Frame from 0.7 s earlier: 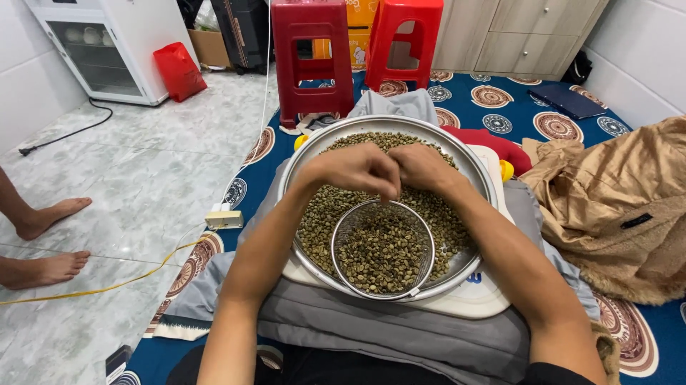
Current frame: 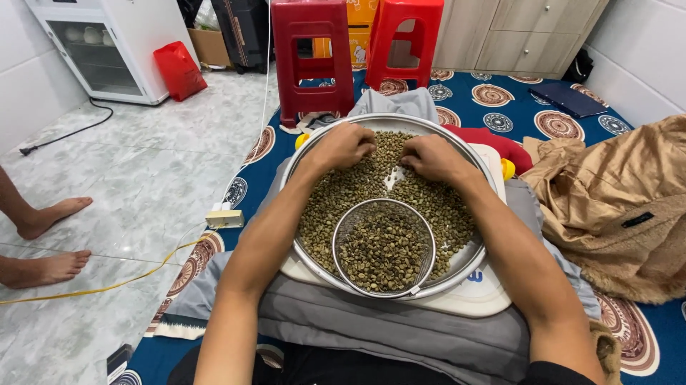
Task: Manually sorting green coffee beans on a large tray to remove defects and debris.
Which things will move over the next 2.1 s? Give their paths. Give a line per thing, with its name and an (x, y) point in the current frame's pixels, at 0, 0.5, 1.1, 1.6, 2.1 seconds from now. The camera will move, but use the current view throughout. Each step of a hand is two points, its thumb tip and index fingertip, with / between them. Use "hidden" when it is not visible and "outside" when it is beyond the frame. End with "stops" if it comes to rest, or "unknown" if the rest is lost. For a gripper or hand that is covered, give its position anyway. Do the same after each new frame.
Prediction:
left hand: (370, 152)/(372, 152) (367, 153)/(368, 156) (366, 149)/(369, 152) (403, 194)/(407, 194) (398, 159)/(401, 160)

